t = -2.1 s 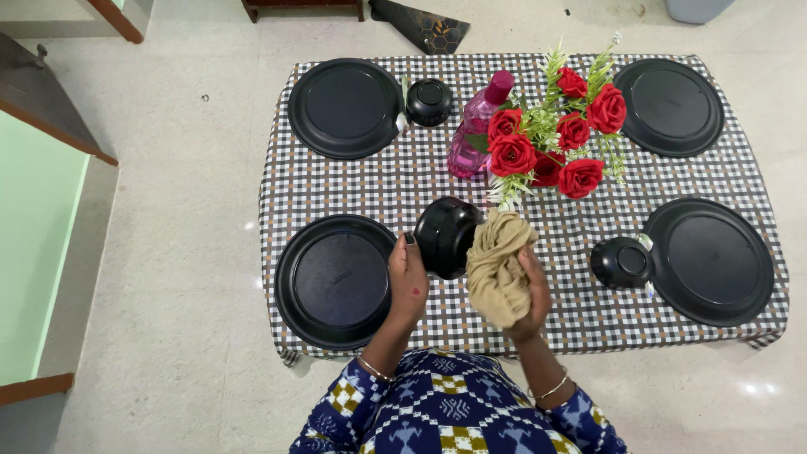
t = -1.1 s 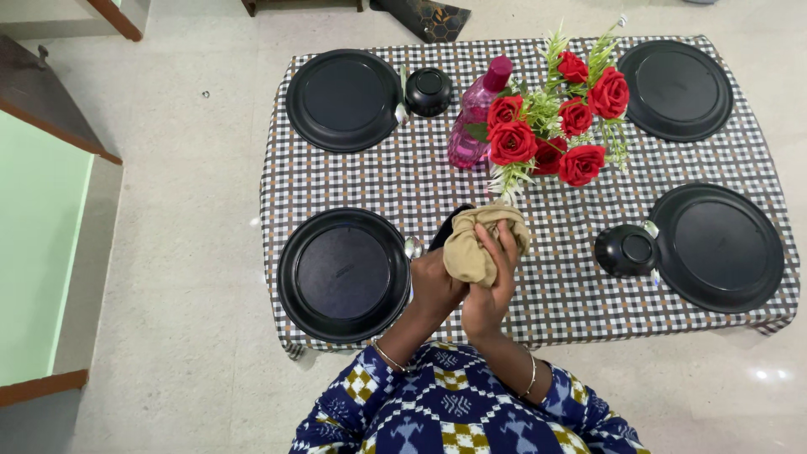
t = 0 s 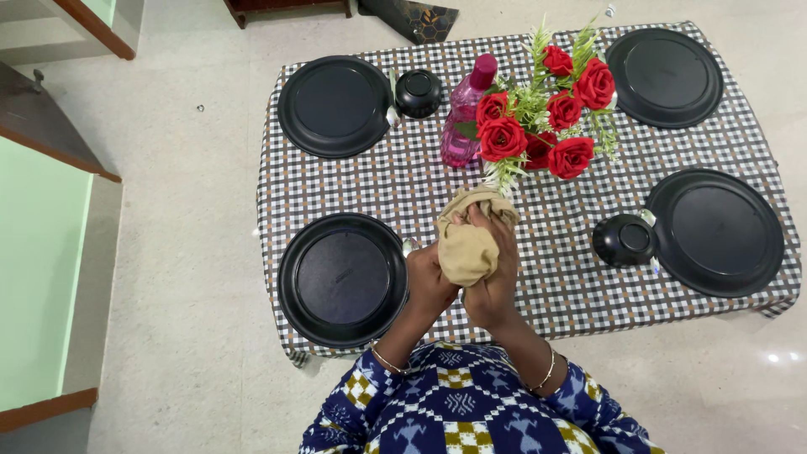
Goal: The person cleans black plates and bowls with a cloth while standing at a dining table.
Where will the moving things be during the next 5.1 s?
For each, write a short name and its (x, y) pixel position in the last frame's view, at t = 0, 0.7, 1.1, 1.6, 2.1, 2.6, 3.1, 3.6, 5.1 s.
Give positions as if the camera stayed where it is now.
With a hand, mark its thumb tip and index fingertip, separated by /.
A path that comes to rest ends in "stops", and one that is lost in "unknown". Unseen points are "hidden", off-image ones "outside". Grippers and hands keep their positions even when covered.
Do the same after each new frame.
small black bowl: hidden (476, 259) (454, 245) (445, 250) (435, 262) (435, 254) (440, 248) (462, 265) (463, 236)
beige cloth: (472, 236) (498, 242) (480, 258) (473, 215) (430, 225) (458, 210) (481, 239) (468, 226) (498, 243)
left hand: (466, 246)/(461, 252) (441, 254)/(438, 283) (411, 244)/(423, 267) (412, 225)/(417, 247) (413, 226)/(420, 248) (395, 230)/(402, 258) (376, 239)/(397, 237) (432, 237)/(439, 262) (447, 231)/(453, 253)
right hand: (467, 261)/(467, 223) (516, 206)/(489, 203) (495, 220)/(470, 212) (468, 226)/(461, 224) (425, 239)/(432, 236) (459, 222)/(445, 208) (500, 212)/(481, 203) (470, 235)/(463, 238) (473, 270)/(472, 248)

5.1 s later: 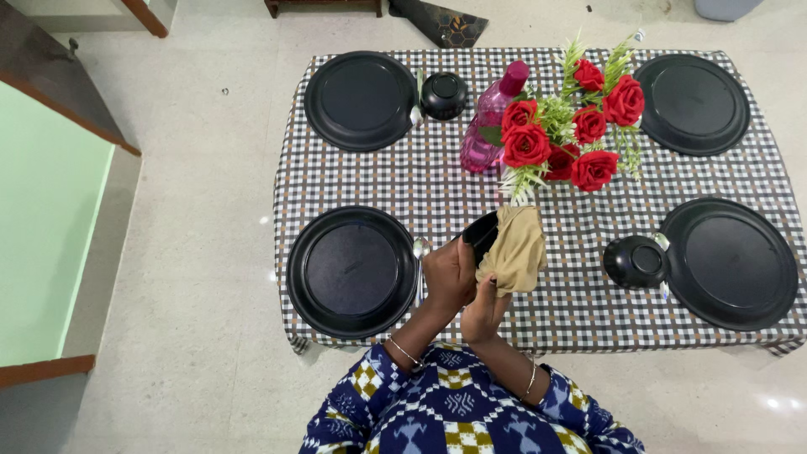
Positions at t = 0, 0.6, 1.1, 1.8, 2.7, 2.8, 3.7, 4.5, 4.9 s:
small black bowl: (482, 240) (474, 256) (477, 262) (480, 263) (484, 267) (481, 266) (459, 252) (464, 274) (460, 270)
beige cloth: (514, 250) (498, 227) (501, 243) (493, 238) (509, 231) (499, 230) (507, 275) (507, 293) (499, 273)
left hand: (466, 233)/(469, 256) (447, 233)/(450, 266) (445, 230)/(444, 267) (457, 235)/(454, 264) (456, 241)/(458, 267) (462, 243)/(460, 268) (419, 242)/(438, 241) (458, 277)/(432, 260) (454, 272)/(433, 259)
right hand: (487, 275)/(487, 253) (502, 228)/(493, 218) (510, 216)/(494, 211) (500, 231)/(490, 220) (508, 224)/(495, 228) (485, 238)/(479, 236) (508, 239)/(498, 248) (491, 259)/(492, 273) (485, 261)/(498, 278)

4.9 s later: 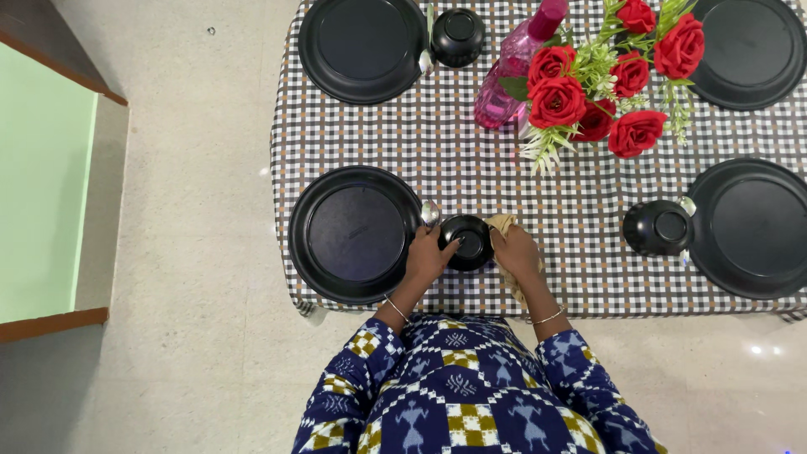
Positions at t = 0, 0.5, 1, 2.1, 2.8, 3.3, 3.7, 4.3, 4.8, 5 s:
beige cloth: (507, 242) (526, 246) (527, 230) (468, 211) (466, 242) (397, 278) (417, 279) (463, 263) (402, 267) (402, 273)
steel spoon and fork: (430, 221) (430, 221) (430, 221) (423, 231) (414, 236) (410, 259) (414, 274) (371, 287) (363, 313) (362, 304)
left hand: (459, 242)/(437, 227) (452, 236)/(436, 225) (434, 249)/(425, 249) (420, 263)/(415, 262) (409, 269)/(418, 258) (392, 303)/(401, 297) (385, 306)/(392, 301) (361, 301)/(368, 307) (371, 308)/(377, 315) (367, 307)/(379, 310)
right hand: (492, 229)/(505, 247) (527, 227)/(526, 238) (524, 219)/(517, 222) (477, 240)/(471, 213) (498, 216)/(495, 205) (433, 258)/(439, 239) (432, 274)/(441, 256) (490, 260)/(504, 241) (422, 274)/(435, 257) (413, 288)/(453, 277)

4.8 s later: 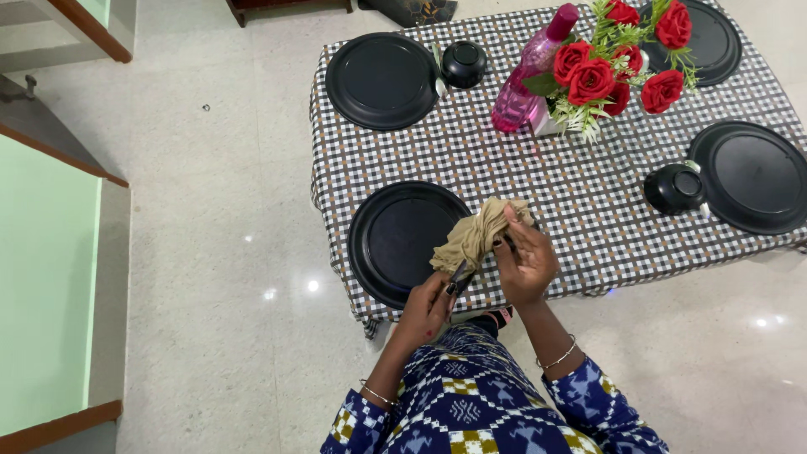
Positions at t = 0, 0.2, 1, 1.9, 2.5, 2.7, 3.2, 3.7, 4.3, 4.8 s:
beige cloth: (479, 235) (489, 231) (490, 237) (484, 281) (496, 286) (516, 264) (487, 251) (490, 237) (495, 251) (485, 253)
steel spoon and fork: (462, 274) (462, 262) (476, 266) (481, 279) (486, 279) (469, 275) (463, 262) (474, 254) (460, 251) (466, 249)
left hand: (449, 286)/(455, 293) (449, 283)/(459, 285) (454, 297)/(461, 298) (459, 290)/(457, 285) (465, 277)/(459, 294) (451, 274)/(444, 288) (455, 270)/(454, 275) (460, 274)/(461, 278) (454, 272)/(460, 267) (463, 272)/(465, 264)
right hand: (500, 237)/(511, 218) (501, 244)/(542, 222) (510, 217)/(502, 214) (500, 281)/(487, 268) (531, 276)/(528, 261) (569, 238)/(575, 228) (479, 247)/(467, 235) (502, 221)/(510, 203) (470, 260)/(459, 230) (472, 260)/(477, 235)

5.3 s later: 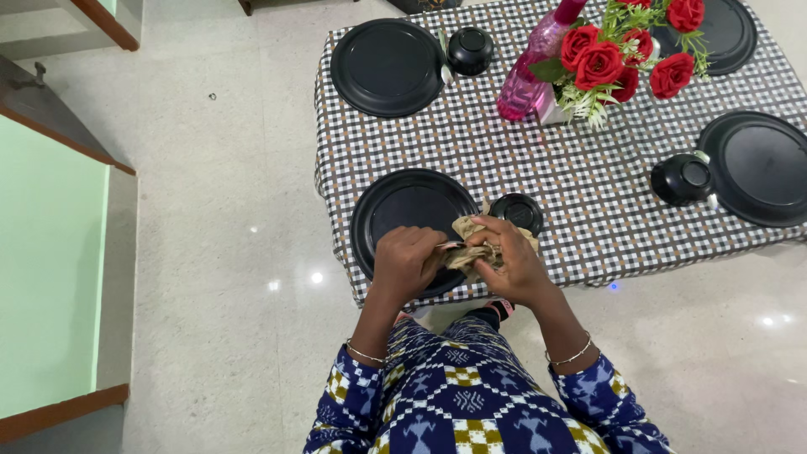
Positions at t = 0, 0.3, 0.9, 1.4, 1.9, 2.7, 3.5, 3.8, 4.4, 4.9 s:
beige cloth: (479, 247) (480, 250) (483, 248) (489, 248) (501, 243) (486, 241) (497, 239) (502, 241) (633, 239) (499, 227)
steel spoon and fork: (454, 246) (435, 247) (436, 249) (436, 245) (425, 226) (474, 239) (494, 256) (498, 255) (453, 223) (444, 226)
left hand: (448, 246)/(445, 241) (425, 241)/(425, 243) (416, 241)/(417, 245) (399, 235)/(408, 240) (452, 244)/(453, 239) (474, 279)/(470, 276) (472, 285)/(473, 282) (471, 286)/(476, 282) (459, 248)/(461, 254) (452, 243)/(451, 249)
right hand: (476, 260)/(478, 217) (486, 267)/(475, 224) (490, 264)/(479, 238) (506, 266)/(499, 249) (479, 269)/(480, 262) (499, 251)/(504, 240) (518, 238)/(522, 217) (536, 226)/(527, 221) outside (491, 219)/(490, 201)

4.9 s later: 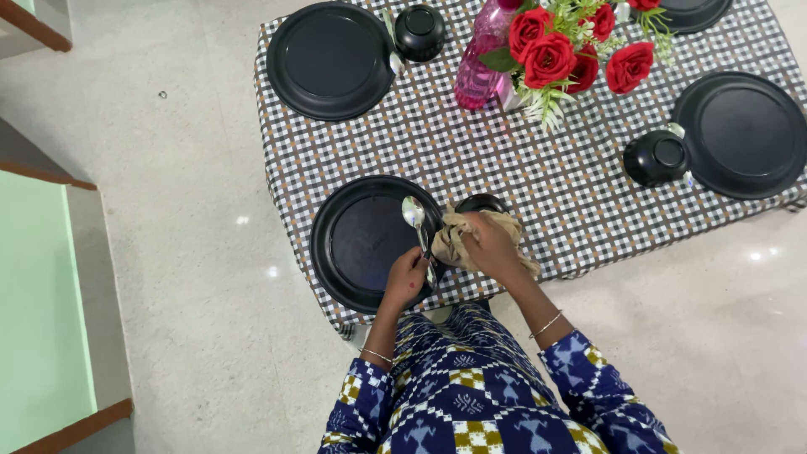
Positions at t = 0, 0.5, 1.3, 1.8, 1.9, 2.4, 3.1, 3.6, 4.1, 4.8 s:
beige cloth: (473, 241) (485, 245) (551, 221) (536, 226) (536, 225) (554, 224) (658, 304) (729, 258) (802, 185) (765, 134)
steel spoon and fork: (420, 235) (421, 240) (435, 230) (432, 222) (434, 222) (437, 221) (447, 224) stops
small black bowl: (654, 158) (654, 158) (654, 158) (654, 158) (654, 158) (654, 158) (654, 158) (654, 158) (654, 158) (674, 147)
left hand: (427, 257)/(428, 263) (425, 263)/(426, 267) (448, 240)/(449, 250) (448, 236)/(438, 243) (447, 234)/(435, 241) (448, 257)/(439, 251) (599, 281)/(594, 249) (709, 246)/(719, 230) outside (715, 161)/(675, 121)
right hand: (463, 233)/(461, 214) (470, 252)/(467, 239) (572, 214)/(581, 200) (550, 219)/(556, 205) (549, 219)/(555, 204) (580, 225)/(600, 213) (719, 349)/(748, 328) (766, 298)/(787, 246) (763, 207)/(783, 156) (777, 145)/(768, 127)

